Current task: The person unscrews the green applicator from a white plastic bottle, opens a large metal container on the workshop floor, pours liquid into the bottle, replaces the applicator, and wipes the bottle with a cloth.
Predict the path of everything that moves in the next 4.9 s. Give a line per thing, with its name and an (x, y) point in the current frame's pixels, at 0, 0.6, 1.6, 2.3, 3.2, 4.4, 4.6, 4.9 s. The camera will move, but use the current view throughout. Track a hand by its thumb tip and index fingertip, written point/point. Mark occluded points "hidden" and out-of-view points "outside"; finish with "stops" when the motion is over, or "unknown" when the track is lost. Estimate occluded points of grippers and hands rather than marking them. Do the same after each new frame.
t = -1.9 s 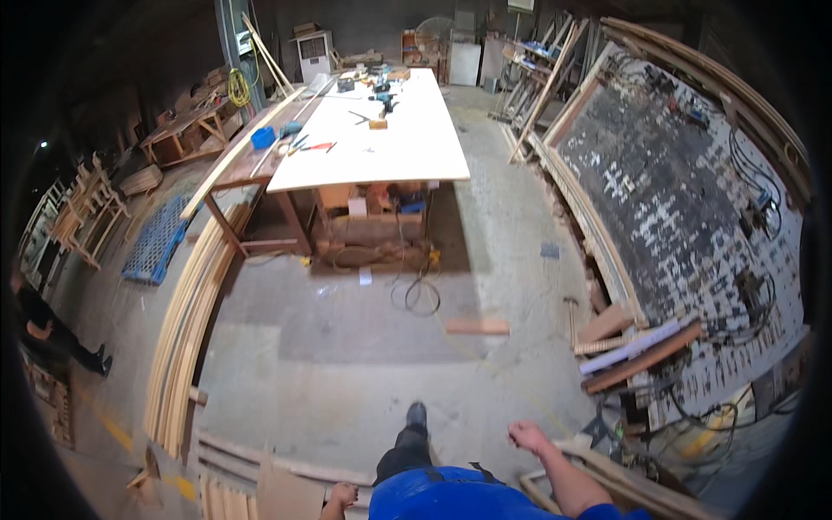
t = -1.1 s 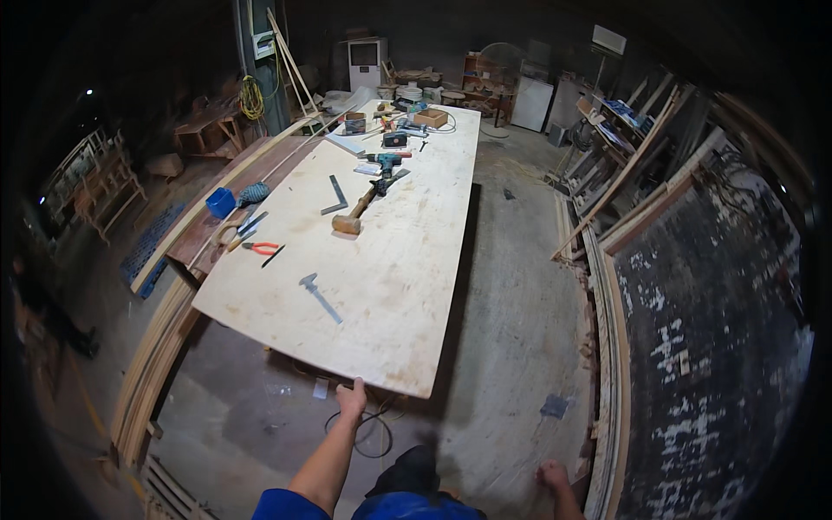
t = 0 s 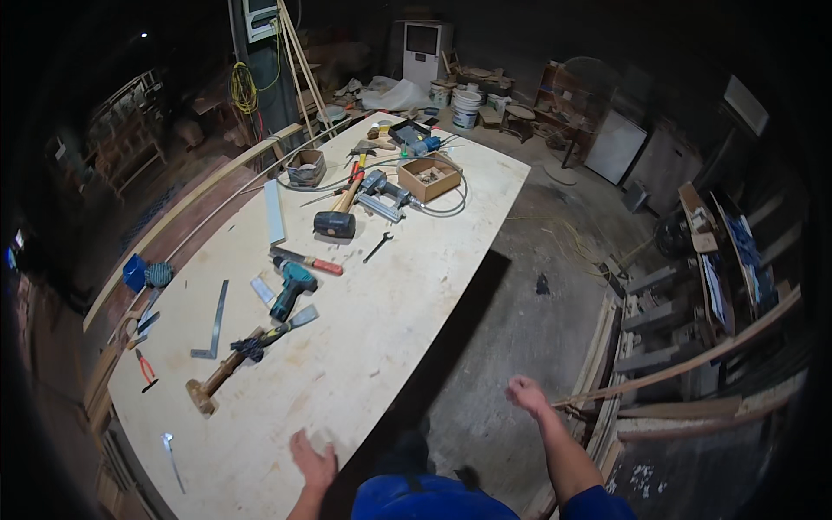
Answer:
white plastic bottle: hidden (409, 167) (398, 99) (387, 133) (462, 197) (477, 158) (498, 157) (542, 157)
green applicator nozzle cap: (404, 152) (404, 152) (406, 77) (388, 99) (453, 135) (453, 133) (479, 131) (529, 133)
left hand: (329, 449)/(301, 432) (395, 354)/(375, 346) (396, 199)/(371, 198) (403, 137)/(380, 143) (463, 151)/(455, 161) (454, 152)/(456, 158) (482, 154)/(481, 159) (535, 159)/(533, 155)
right hand: (510, 386)/(507, 389) (444, 186)/(444, 189) (406, 72)/(403, 81) (394, 120)/(373, 121) (445, 182)/(437, 204) (487, 178)/(468, 162) (506, 177)/(493, 161) (547, 167)/(535, 161)

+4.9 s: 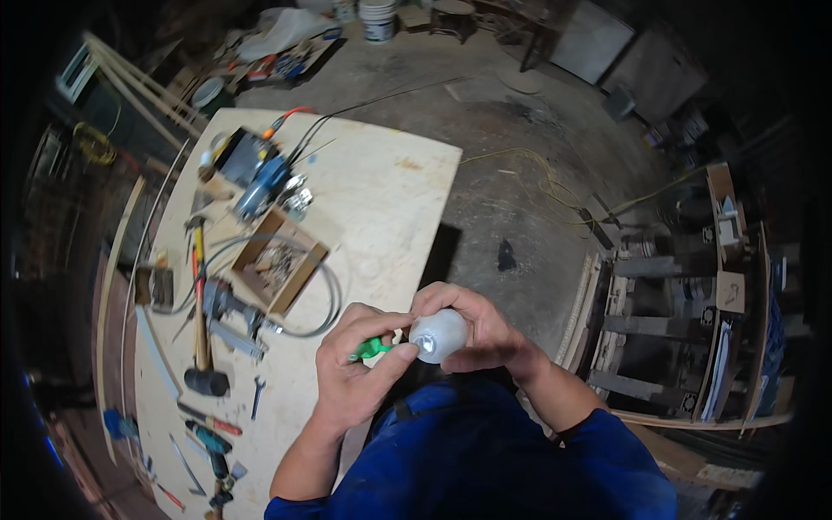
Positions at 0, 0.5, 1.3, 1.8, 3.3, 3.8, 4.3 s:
white plastic bottle: (439, 335) (598, 200) (646, 90) (664, 88) (657, 111) (617, 129) (613, 129)
green applicator nozzle cap: (369, 348) (602, 155) (628, 58) (662, 66) (634, 110) (609, 144) (604, 141)
left hand: (417, 349)/(413, 328) (602, 181)/(602, 178) (630, 75)/(629, 73) (664, 78)/(663, 78) (633, 114)/(632, 117) (609, 149)/(607, 152) (593, 138)/(591, 139)
right hand: (451, 367)/(427, 316) (602, 212)/(585, 184) (647, 89)/(644, 91) (663, 89)/(664, 86) (660, 112)/(653, 111) (619, 131)/(615, 127) (623, 133)/(619, 132)

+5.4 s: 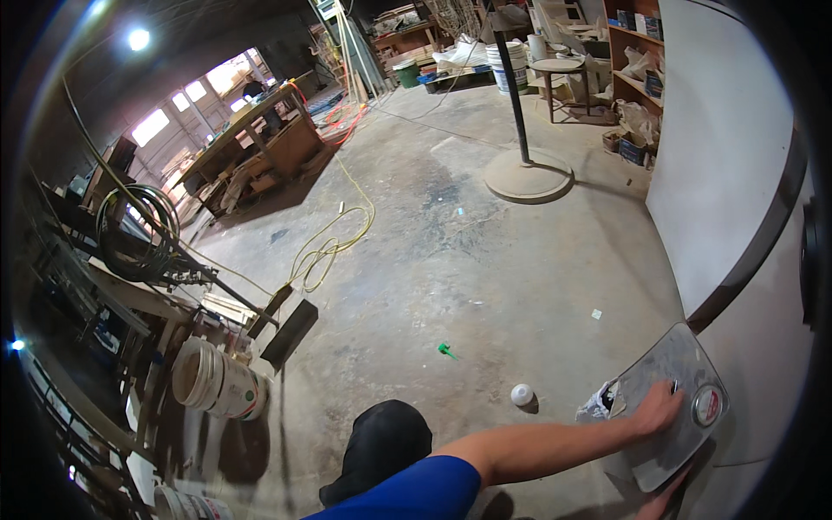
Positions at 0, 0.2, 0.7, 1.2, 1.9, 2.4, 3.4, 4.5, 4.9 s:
large square metal can: (660, 409) (641, 410) (610, 407) (601, 411) (594, 416) (592, 414) (585, 406) stops
left hand: (676, 389)/(668, 399) (650, 385)/(641, 398) (606, 392)/(598, 391) (569, 383)/(566, 386) (561, 387)/(561, 387) (558, 383)/(558, 385) (549, 376)/(551, 377) stops
right hand: (669, 463)/(690, 446) (666, 453)/(682, 437) (693, 443)/(693, 436) (719, 447)/(706, 454) (718, 439)/(708, 452) (720, 436)/(710, 449) (728, 420)/(717, 436) (729, 417)/(721, 430) (730, 413)/(721, 427)

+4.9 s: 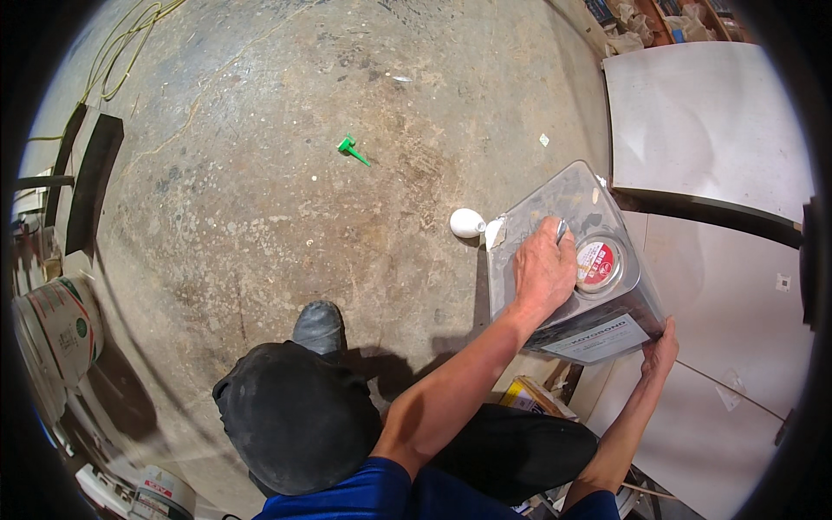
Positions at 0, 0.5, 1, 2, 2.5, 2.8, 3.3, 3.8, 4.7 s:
left hand: (567, 235)/(559, 233) (565, 235)/(558, 235) (563, 234)/(556, 233) (562, 230)/(556, 232) (571, 233)/(564, 234) (575, 238)/(569, 239) (585, 241)/(575, 244) (596, 249)/(587, 249) (599, 252)/(590, 251)

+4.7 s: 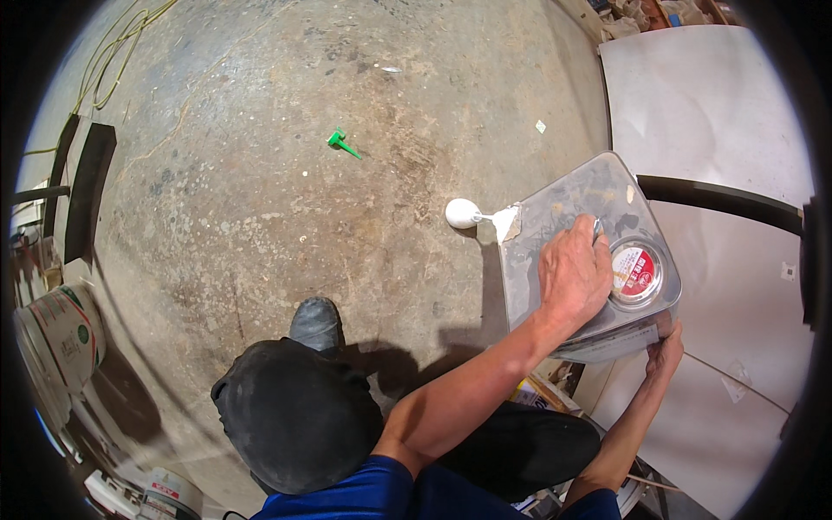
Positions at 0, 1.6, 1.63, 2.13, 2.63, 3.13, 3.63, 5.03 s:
left hand: (599, 239)/(591, 237) (594, 236)/(585, 233) (595, 236)/(585, 233) (592, 236)/(583, 234) (589, 233)/(581, 231) stops

